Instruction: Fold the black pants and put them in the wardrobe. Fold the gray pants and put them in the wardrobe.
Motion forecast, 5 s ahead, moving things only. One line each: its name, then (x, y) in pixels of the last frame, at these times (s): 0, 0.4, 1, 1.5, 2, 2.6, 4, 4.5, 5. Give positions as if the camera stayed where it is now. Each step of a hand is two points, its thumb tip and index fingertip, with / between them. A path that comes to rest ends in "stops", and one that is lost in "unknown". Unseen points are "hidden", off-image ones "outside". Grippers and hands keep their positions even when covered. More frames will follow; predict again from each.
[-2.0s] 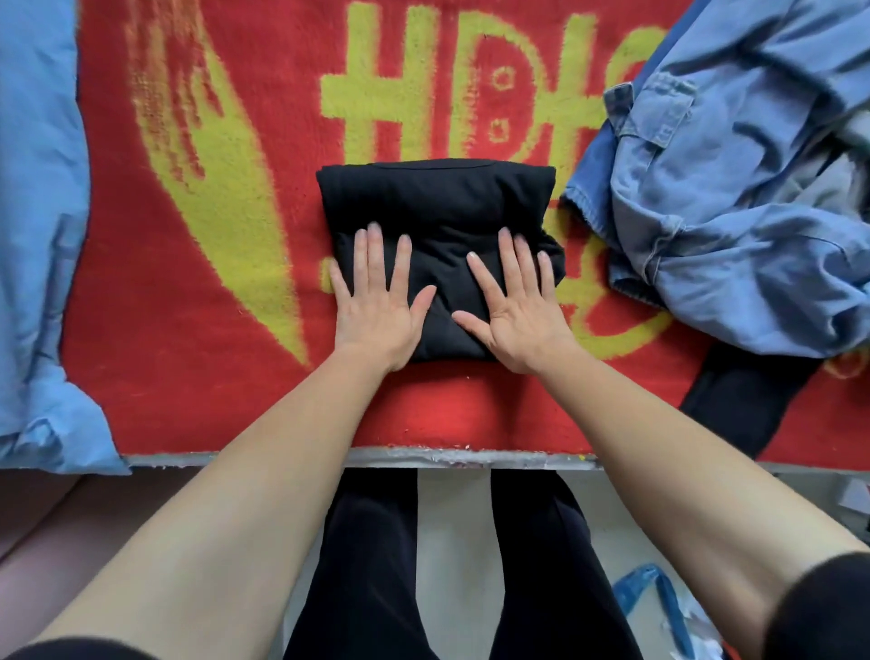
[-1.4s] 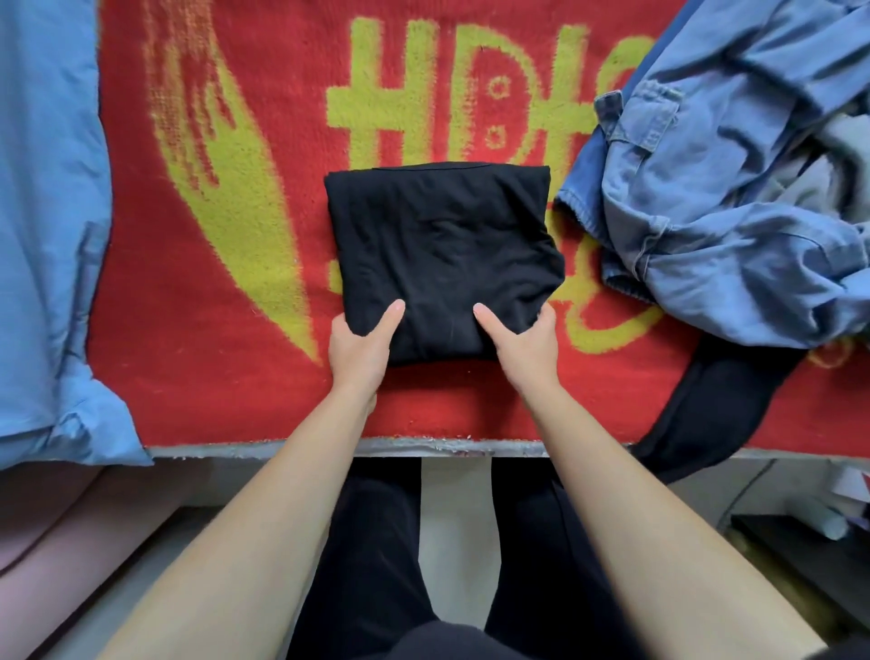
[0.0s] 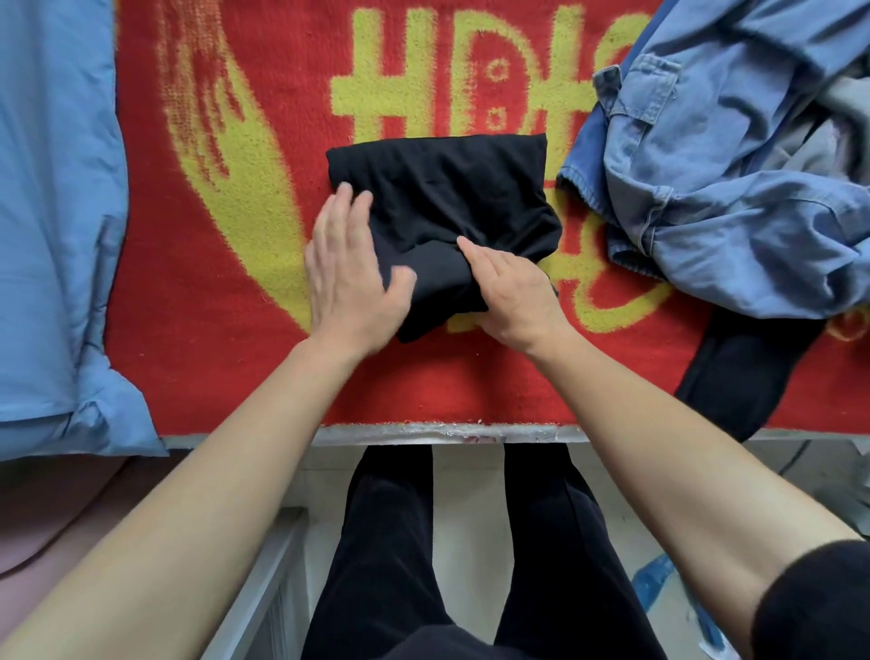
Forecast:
folded black pants: (442, 229) (447, 221) (235, 538) hidden hidden hidden hidden hidden hidden
left hand: (399, 265)/(358, 196) (421, 320)/(403, 232) outside unknown
right hand: (490, 306)/(472, 242) (481, 295)/(468, 213) (442, 612)/(232, 546) unknown

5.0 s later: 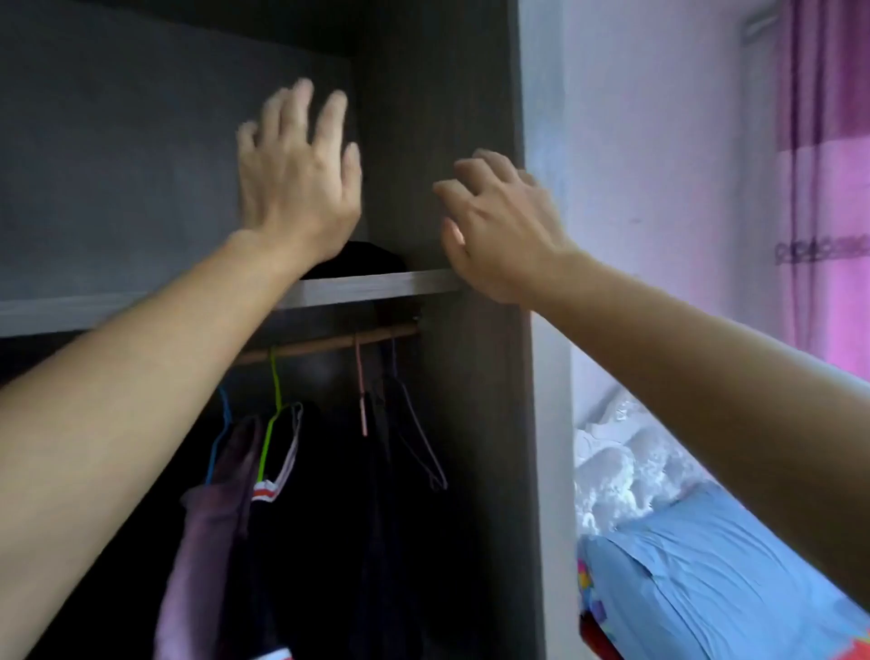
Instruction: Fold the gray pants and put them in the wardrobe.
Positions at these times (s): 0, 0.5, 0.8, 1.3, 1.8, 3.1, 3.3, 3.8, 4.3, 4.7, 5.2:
left hand: (351, 146)/(330, 95) outside outside outside outside outside outside outside outside outside outside
right hand: (447, 213)/(448, 185) outside unknown

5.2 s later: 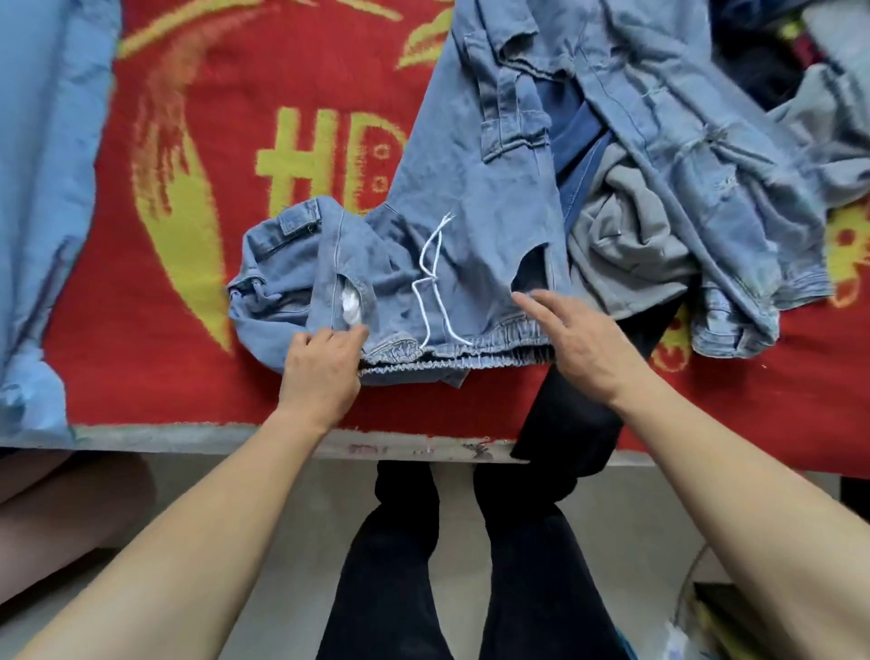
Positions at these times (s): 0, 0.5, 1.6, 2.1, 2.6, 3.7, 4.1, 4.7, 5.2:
blue-gray cargo pants: (415, 252) outside hidden hidden hidden (388, 279) (403, 318) stops

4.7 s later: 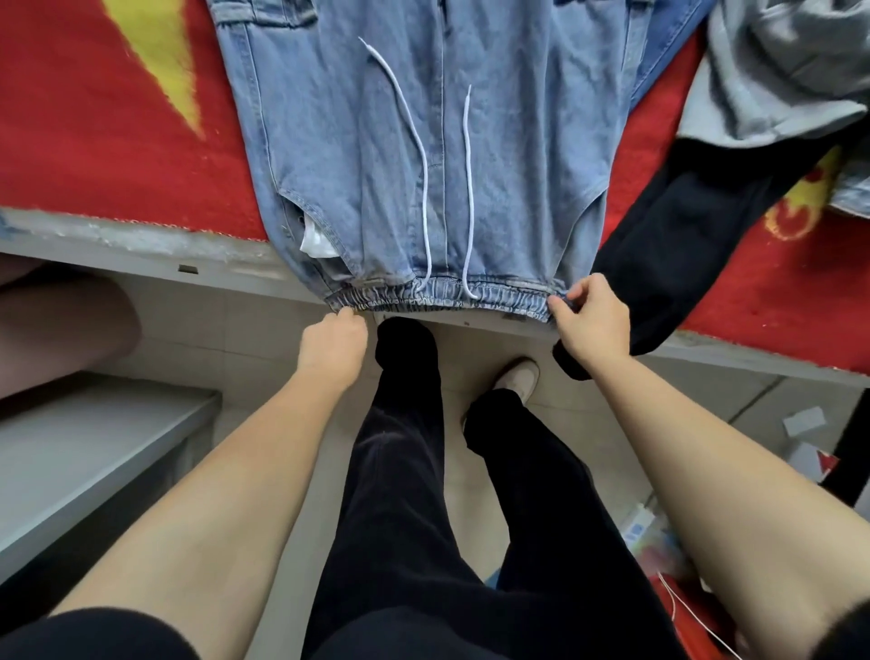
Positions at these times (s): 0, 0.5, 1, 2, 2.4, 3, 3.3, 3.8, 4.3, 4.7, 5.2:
blue-gray cargo pants: (438, 102) (438, 109) (423, 80) (344, 112) outside outside outside outside outside outside outside
left hand: (337, 344)/(348, 330) (564, 323)/(528, 295) (478, 263)/(461, 282) (321, 284)/(303, 286) (227, 200)/(242, 207) outside outside outside outside outside outside
right hand: (553, 298)/(571, 303) (651, 127)/(638, 122) outside/(600, 5) (265, 50)/(262, 48) outside outside outside outside outside outside outside

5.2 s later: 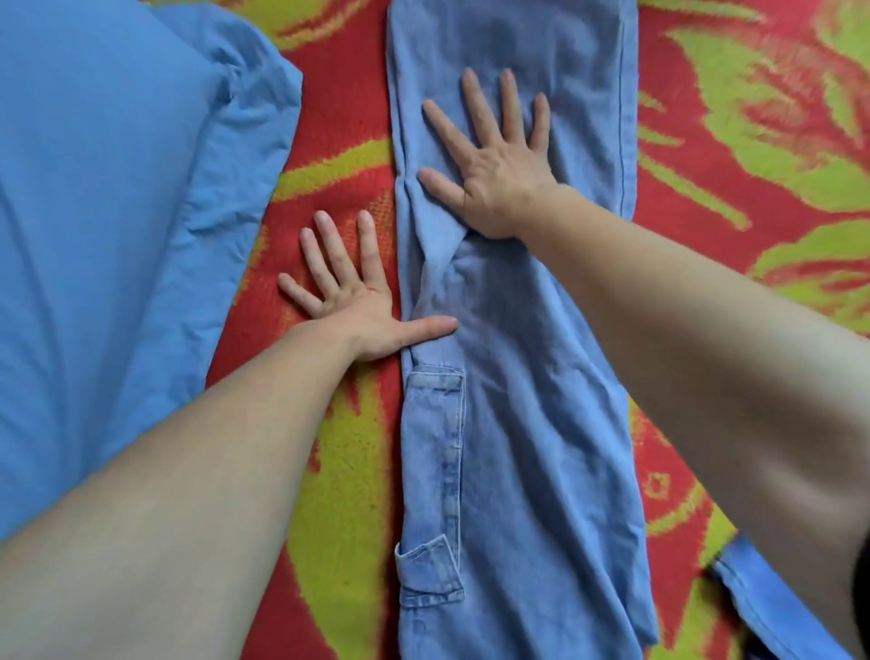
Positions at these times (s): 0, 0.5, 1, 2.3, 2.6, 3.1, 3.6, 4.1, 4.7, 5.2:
blue-gray cargo pants: (517, 395) (515, 452) (525, 494) outside outside outside (544, 648) outside (550, 644) outside
left hand: (466, 323)/(357, 208) (457, 337)/(360, 217) (445, 399)/(426, 433) outside outside outside outside outside outside/(538, 644) outside
right hand: (425, 173)/(434, 105) (505, 351)/(527, 290) (597, 408)/(605, 423) outside outside outside outside outside outside outside

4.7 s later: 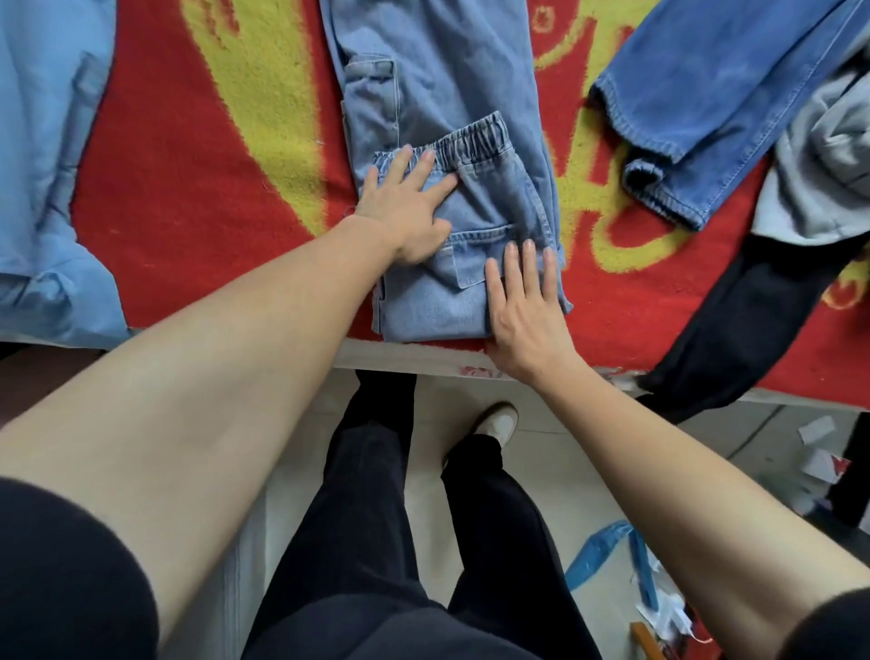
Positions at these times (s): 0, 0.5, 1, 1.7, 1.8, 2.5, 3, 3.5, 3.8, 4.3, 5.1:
blue-gray cargo pants: (455, 150) (467, 204) (446, 75) (444, 128) (450, 129) (460, 152) (472, 173) (453, 141) (437, 25) (454, 54) (460, 27)
left hand: (442, 219)/(451, 171) (445, 288)/(466, 278) (354, 86)/(395, 127) (388, 125)/(388, 160) (386, 100)/(375, 148) (396, 159)/(373, 113) (457, 151)/(465, 116) (420, 83)/(423, 114) outside outside (408, 179)/(427, 69)
right hand: (499, 330)/(499, 261) (536, 386)/(512, 362) (481, 13)/outside (483, 108)/(493, 67) (482, 65)/(502, 8) (507, 129)/(530, 75) (508, 254)/(482, 205) (527, 100)/(501, 66) outside (545, 18)/(570, 50) (511, 122)/(509, 59)

